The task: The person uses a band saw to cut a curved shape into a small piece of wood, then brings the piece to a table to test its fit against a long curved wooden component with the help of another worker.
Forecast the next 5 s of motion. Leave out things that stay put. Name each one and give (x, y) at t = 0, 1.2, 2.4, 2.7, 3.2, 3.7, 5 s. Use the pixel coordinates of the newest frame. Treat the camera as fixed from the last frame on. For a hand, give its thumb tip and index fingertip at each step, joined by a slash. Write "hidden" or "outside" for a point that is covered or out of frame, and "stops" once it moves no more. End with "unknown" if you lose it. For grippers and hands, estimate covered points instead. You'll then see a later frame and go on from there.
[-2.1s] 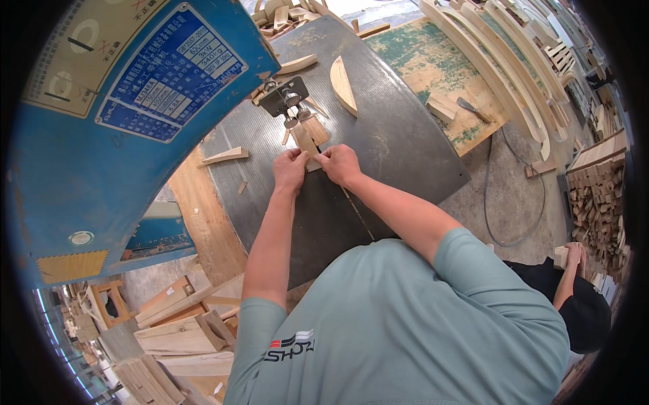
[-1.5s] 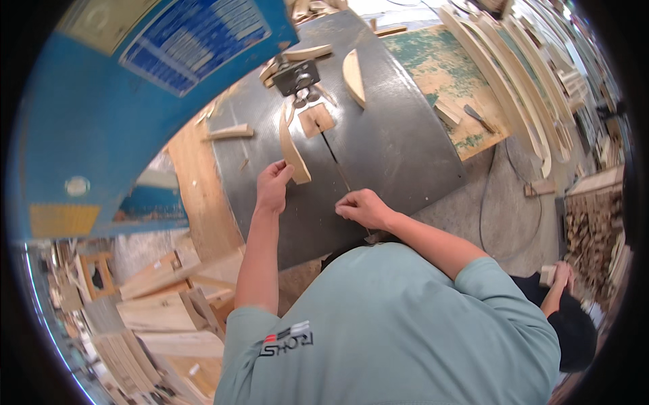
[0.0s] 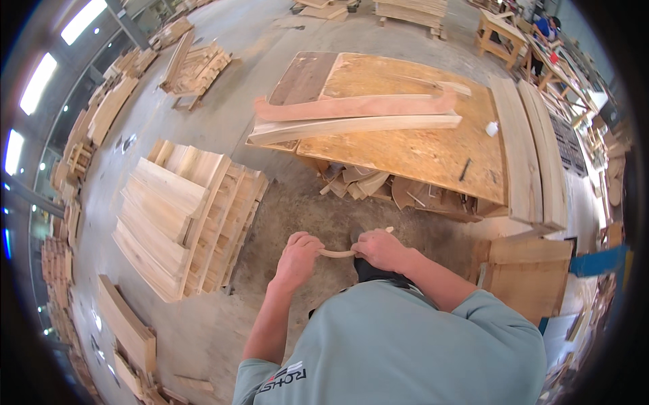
small curved wood piece: (338, 254) (274, 142) (272, 141) (270, 140) (269, 141) stops
long pink curved plywood template: (355, 106) (310, 109) (302, 113) (302, 114) (299, 114) (301, 117) (311, 118)
left hand: (317, 252)/(322, 246) (257, 136)/(262, 134) (265, 135)/(270, 134) (263, 136)/(271, 137) (262, 136)/(265, 140) (262, 138)/(268, 142) (263, 128)/(263, 135)
right hand: (360, 254)/(360, 251) (281, 122)/(293, 119) (280, 140)/(284, 122) (279, 140)/(284, 122) (278, 139)/(284, 122) (281, 144)/(284, 126) (297, 142)/(297, 146)

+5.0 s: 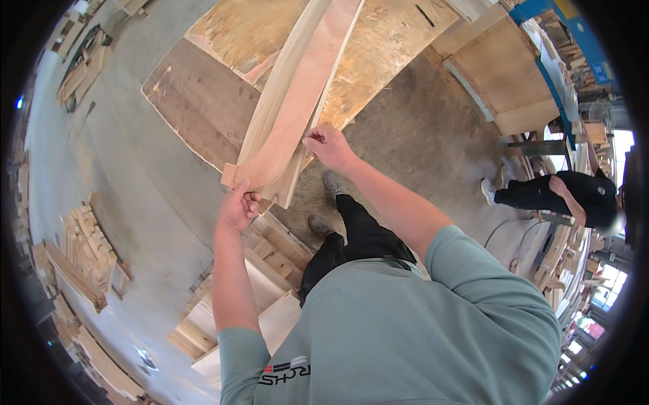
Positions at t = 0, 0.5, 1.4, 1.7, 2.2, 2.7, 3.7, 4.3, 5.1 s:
small curved wood piece: (272, 186) (275, 179) (267, 182) (267, 180) (271, 186) (272, 186) (255, 184) (272, 181) (273, 179)
long pink curved plywood template: (302, 96) (297, 96) (299, 95) (296, 95) (304, 99) (304, 99) (304, 98) (299, 106) (294, 110)
left hand: (246, 180)/(253, 185) (241, 177)/(248, 183) (237, 167)/(251, 179) (251, 180)/(256, 179) (257, 189)/(261, 183) (254, 187)/(258, 191) (244, 189)/(246, 178) (254, 187)/(254, 170) (252, 181)/(252, 165)
right hand: (306, 138)/(309, 142) (310, 124)/(311, 130) (296, 177)/(292, 169) (284, 173)/(255, 147) (305, 163)/(279, 147) (305, 163)/(276, 146) (299, 163)/(275, 148) (301, 164)/(270, 145) (302, 158)/(273, 137)

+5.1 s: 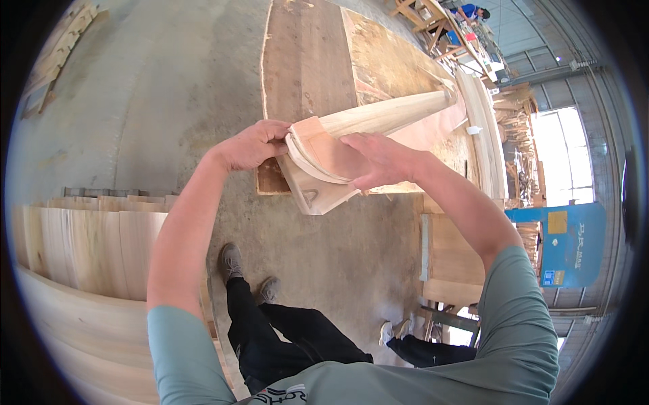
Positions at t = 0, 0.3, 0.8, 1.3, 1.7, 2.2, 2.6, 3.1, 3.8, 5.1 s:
small curved wood piece: (309, 170) (309, 165) (303, 160) (301, 131) (306, 130) (316, 143) (323, 160) (321, 154) (323, 151) (317, 155)
long pink curved plywood template: (400, 140) (395, 140) (355, 147) (376, 150) (381, 149) (355, 145) (359, 149) (352, 143) (355, 147) (352, 150)
left hand: (288, 150)/(304, 138) (289, 144)/(301, 135) (287, 125)/(290, 122) (283, 112)/(292, 103) (289, 112)/(297, 103) (298, 122)/(303, 111) (304, 131)/(302, 127) (295, 128)/(304, 125) (303, 132)/(307, 122) (315, 164)/(309, 125)
right hand: (358, 181)/(345, 139) (355, 183)/(345, 134) (347, 180)/(337, 131) (340, 172)/(329, 129) (342, 168)/(329, 129) (352, 171)/(343, 123) (357, 179)/(352, 127) (357, 175)/(352, 127) (353, 177)/(345, 126) (350, 177)/(341, 132)

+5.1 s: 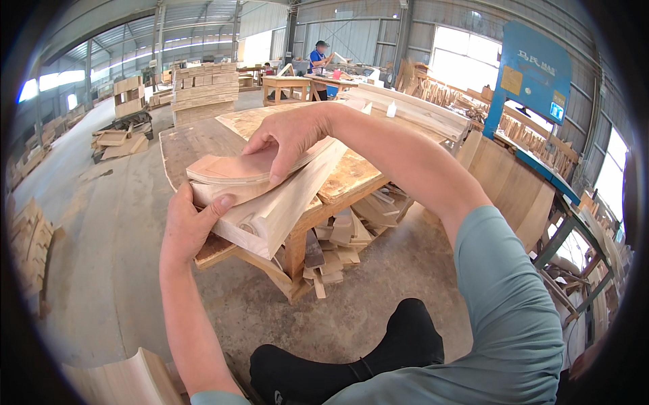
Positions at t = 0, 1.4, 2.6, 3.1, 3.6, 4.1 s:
long pink curved plywood template: (262, 163) (258, 164) (263, 161) (282, 154) stops
left hand: (231, 195)/(213, 179) (207, 201)/(214, 188) stops
right hand: (277, 183)/(246, 164) (276, 185)/(243, 167) (280, 181)/(248, 157) (359, 127)/(318, 113) (343, 118)/(321, 114) (347, 118)/(323, 114)

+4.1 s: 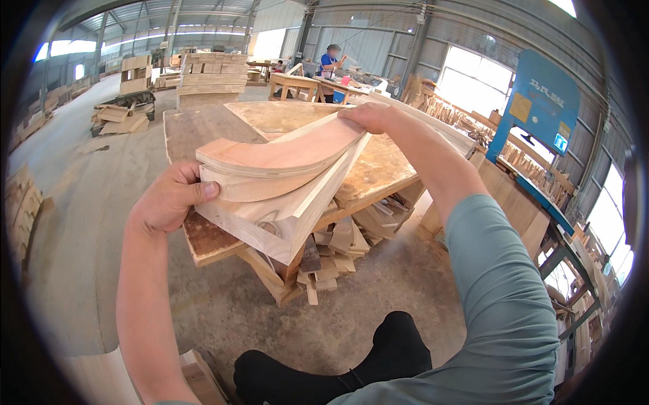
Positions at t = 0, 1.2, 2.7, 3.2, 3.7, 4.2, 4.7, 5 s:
long pink curved plywood template: (297, 153) (296, 153) (273, 158) (274, 156) (270, 156) (271, 154) (277, 153) (270, 156)
right hand: (364, 124)/(340, 116) (308, 112)/(292, 93) (286, 182)/(249, 144) stops

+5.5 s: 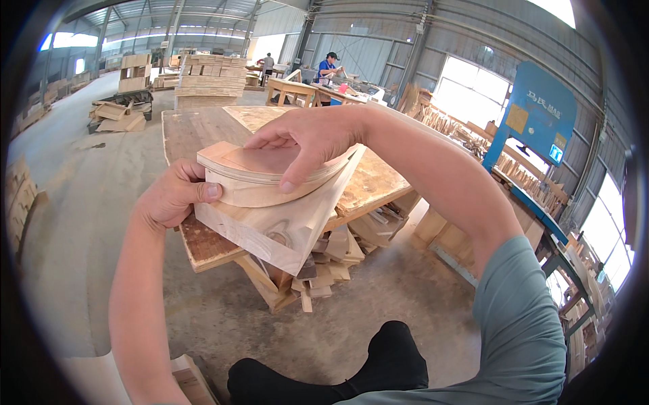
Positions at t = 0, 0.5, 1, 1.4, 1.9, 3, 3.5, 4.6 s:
long pink curved plywood template: (278, 161) (278, 162) (281, 161) (280, 160) (282, 160) (286, 153) (279, 142) (305, 159)
right hand: (286, 192)/(252, 151) (288, 188)/(253, 153) (288, 190)/(254, 152) (288, 189)/(255, 151) (289, 190)/(254, 152) (292, 187)/(256, 145) (296, 189)/(258, 140) (366, 173)/(369, 185)

